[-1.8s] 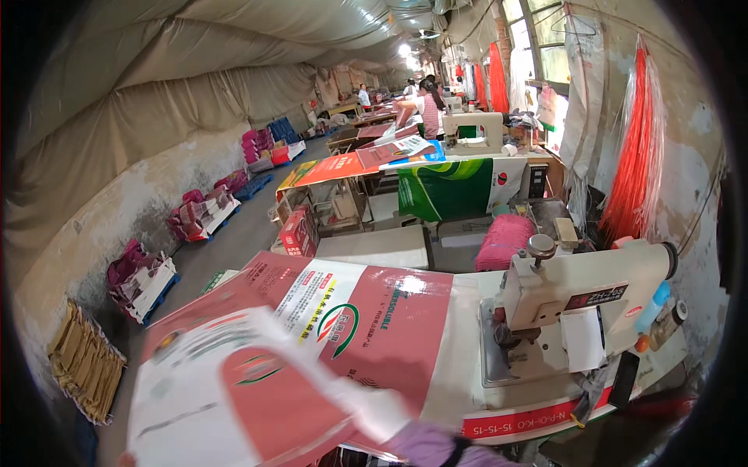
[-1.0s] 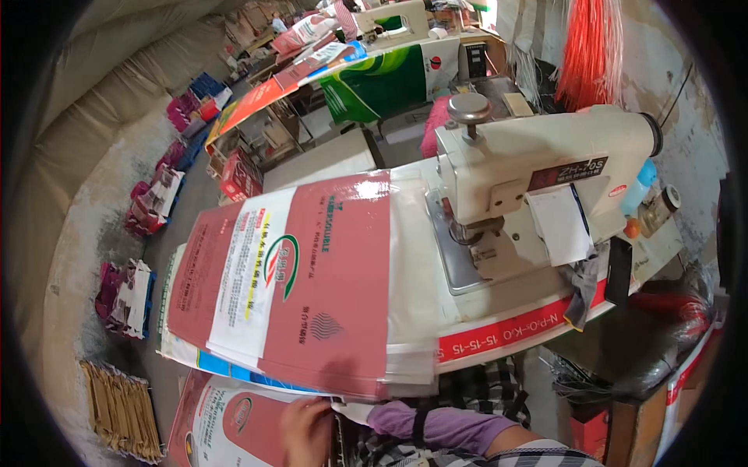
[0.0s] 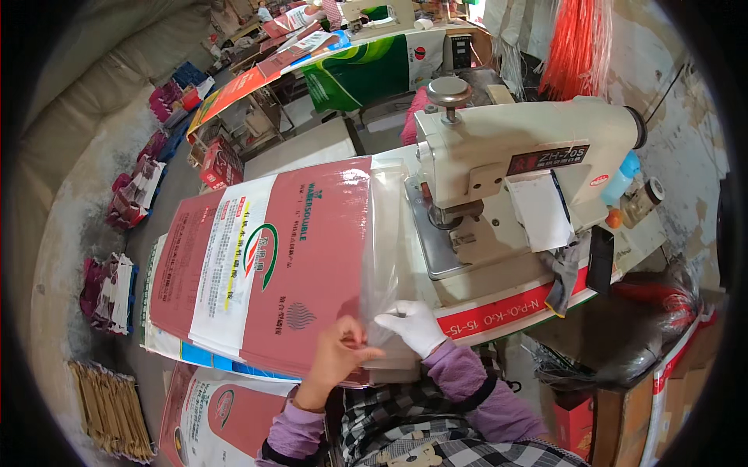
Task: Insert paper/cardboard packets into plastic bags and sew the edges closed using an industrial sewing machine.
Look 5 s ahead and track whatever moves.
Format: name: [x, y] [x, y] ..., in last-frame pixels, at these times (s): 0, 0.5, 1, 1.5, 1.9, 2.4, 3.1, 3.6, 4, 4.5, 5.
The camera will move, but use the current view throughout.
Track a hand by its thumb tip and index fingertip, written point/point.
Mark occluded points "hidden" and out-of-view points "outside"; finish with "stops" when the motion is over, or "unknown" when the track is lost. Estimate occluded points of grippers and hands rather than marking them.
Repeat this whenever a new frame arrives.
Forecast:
pink and white printed bag with clear liner: [255, 263] [246, 264] [238, 273] [247, 299] [256, 297] [234, 318] [379, 274] [372, 241] [336, 227] [358, 280] [367, 295]
left hand: [373, 351]/[366, 341] [335, 327]/[337, 331] [327, 326]/[322, 333] [251, 427]/[250, 411] [239, 420]/[234, 418] [147, 378]/[154, 367] [408, 222]/[426, 214] [425, 241]/[430, 233] [293, 327]/[292, 326] [425, 371]/[441, 364] [423, 430]/[426, 418]
right hand: [380, 314]/[378, 317] [345, 356]/[354, 337] [340, 361]/[328, 350] [354, 291]/[356, 284] [386, 292]/[387, 281] [310, 343]/[301, 331] [483, 384]/[486, 369] [466, 364]/[465, 348] [464, 261]/[454, 248] [403, 346]/[400, 320] [438, 383]/[452, 343]

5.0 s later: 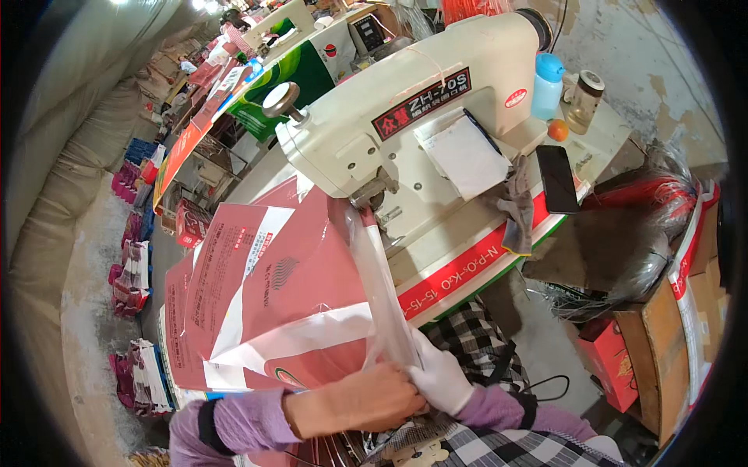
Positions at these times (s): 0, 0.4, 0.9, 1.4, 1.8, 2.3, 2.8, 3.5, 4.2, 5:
pink and white printed bag with clear liner: [292, 301] [296, 251] [262, 284] [256, 285] [265, 257] [250, 299] [208, 316] [186, 466] [206, 451] [206, 451]
pink and white printed bag with clear liner: [222, 374] [222, 374] [222, 374] [222, 374] [222, 374] [222, 374] [222, 374] [222, 374] [222, 374] [203, 321]
left hand: [405, 414]/[406, 401] [288, 309]/[295, 283] [416, 409]/[408, 408] [429, 401]/[426, 394] [185, 308]/[176, 281] [257, 398]/[258, 385] [228, 387]/[236, 369] unknown
right hand: [408, 362]/[409, 319] [392, 285]/[392, 275] [386, 307]/[389, 262] [360, 252]/[355, 217] [398, 323]/[384, 297] [399, 342]/[392, 340] [283, 370]/[284, 364] [240, 384]/[215, 380] [341, 400]/[341, 389] [355, 280]/[365, 293]

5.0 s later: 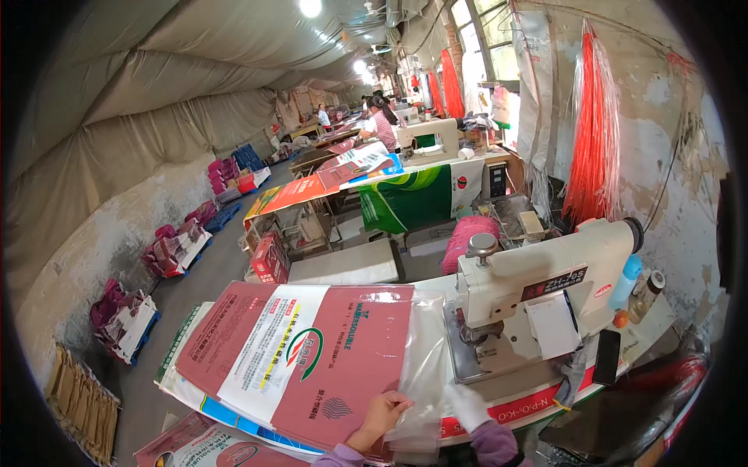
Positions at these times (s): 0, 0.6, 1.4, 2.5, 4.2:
pink and white printed bag with clear liner: [292, 354] [302, 354] [302, 357] [332, 348] [254, 367]
left hand: [412, 406]/[410, 405] [388, 406]/[390, 401] [381, 413]/[379, 410] [370, 420]/[363, 422] [172, 356]/[172, 352]
right hand: [440, 389]/[439, 402] [391, 404]/[392, 409] [380, 434]/[387, 421] [376, 447]/[362, 435] [317, 456]/[317, 446]

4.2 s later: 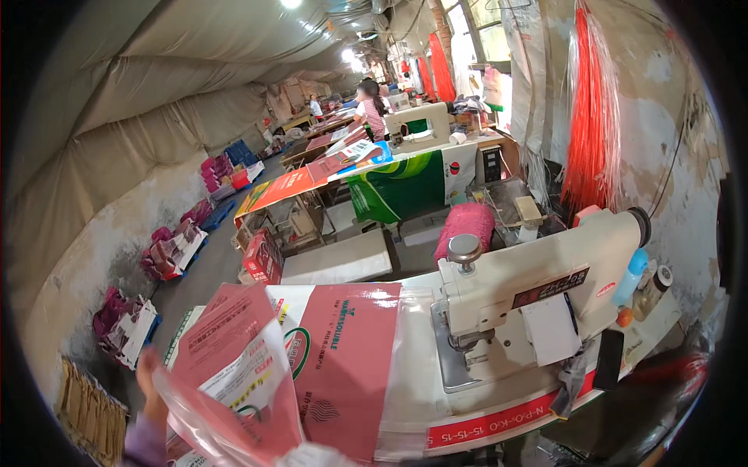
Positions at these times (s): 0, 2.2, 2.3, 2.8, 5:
pink and white printed bag with clear liner: [234, 379] [385, 386] [382, 388] [409, 394] [334, 378]
left hand: [166, 367]/[167, 362] outside/[450, 466] outside [433, 426]/[440, 420] [209, 413]/[209, 403]
right hand: [297, 466]/[297, 456] outside/[438, 439] outside/[447, 444] outside/[467, 437] [423, 462]/[426, 456]

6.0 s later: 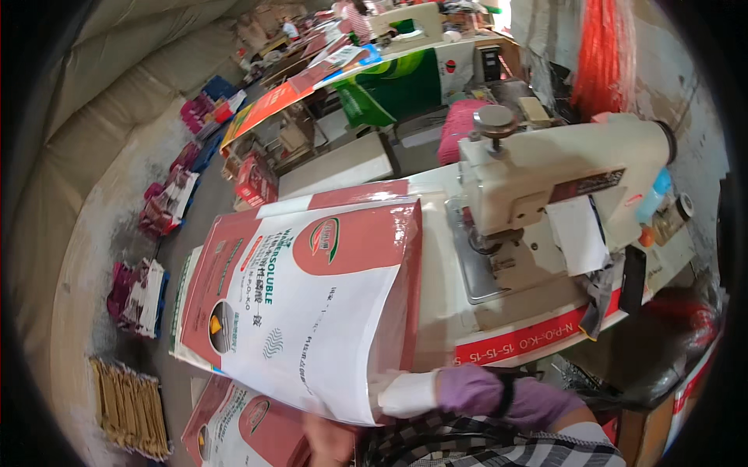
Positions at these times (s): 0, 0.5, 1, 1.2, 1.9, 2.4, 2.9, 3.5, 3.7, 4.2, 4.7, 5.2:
pink and white printed bag with clear liner: [306, 301] [284, 338] [232, 437] outside [255, 443] [242, 440] stops
pink and white printed bag with clear liner: [292, 205] [292, 205] [292, 205] [292, 205] [292, 205] [287, 286] [292, 292] [280, 290] [275, 291] [283, 292] [277, 326] [292, 330]
left hand: [312, 398]/[331, 383] [317, 459]/outside unknown
right hand: [377, 407]/[363, 407] [396, 309]/[397, 313] [321, 406]/[310, 370] outside/[304, 451] [366, 396]/[349, 385] [438, 369]/[434, 366] [434, 334]/[423, 340] [434, 325]/[440, 330] [402, 347]/[414, 336] [371, 390]/[364, 377] [346, 380]/[350, 377] [445, 297]/[447, 285]

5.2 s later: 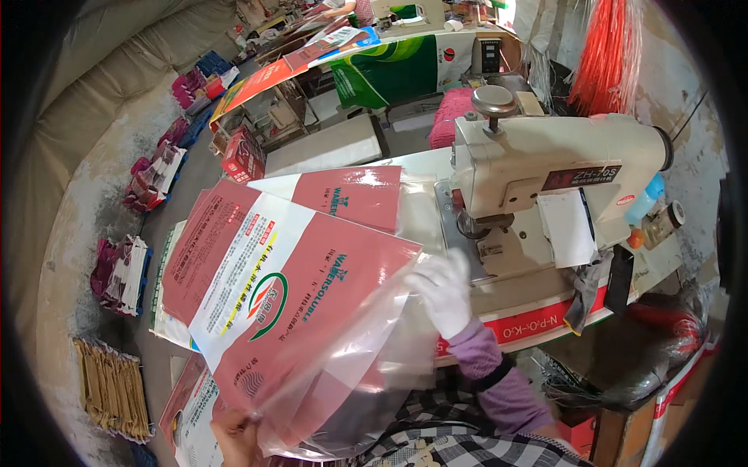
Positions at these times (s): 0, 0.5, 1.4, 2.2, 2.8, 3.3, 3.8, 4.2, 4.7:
pink and white printed bag with clear liner: [271, 304] [274, 302] [354, 289] [355, 296] [341, 247] [345, 264] [330, 269] [339, 282] [374, 245]
left hand: [259, 421]/[257, 417] [246, 424]/[248, 408] [434, 221]/[439, 221] [423, 232]/[444, 232] [386, 362]/[376, 368] [479, 378]/[489, 372] [463, 379]/[473, 372] [425, 433]/[418, 420] [419, 319]/[421, 309]
right hand: [429, 278]/[432, 266] [410, 272]/[408, 260] [496, 399]/[496, 380] [484, 402]/[488, 383] [447, 305]/[437, 299] [436, 369]/[438, 340] [416, 358]/[426, 328] [453, 395]/[453, 364] [466, 323]/[478, 294]

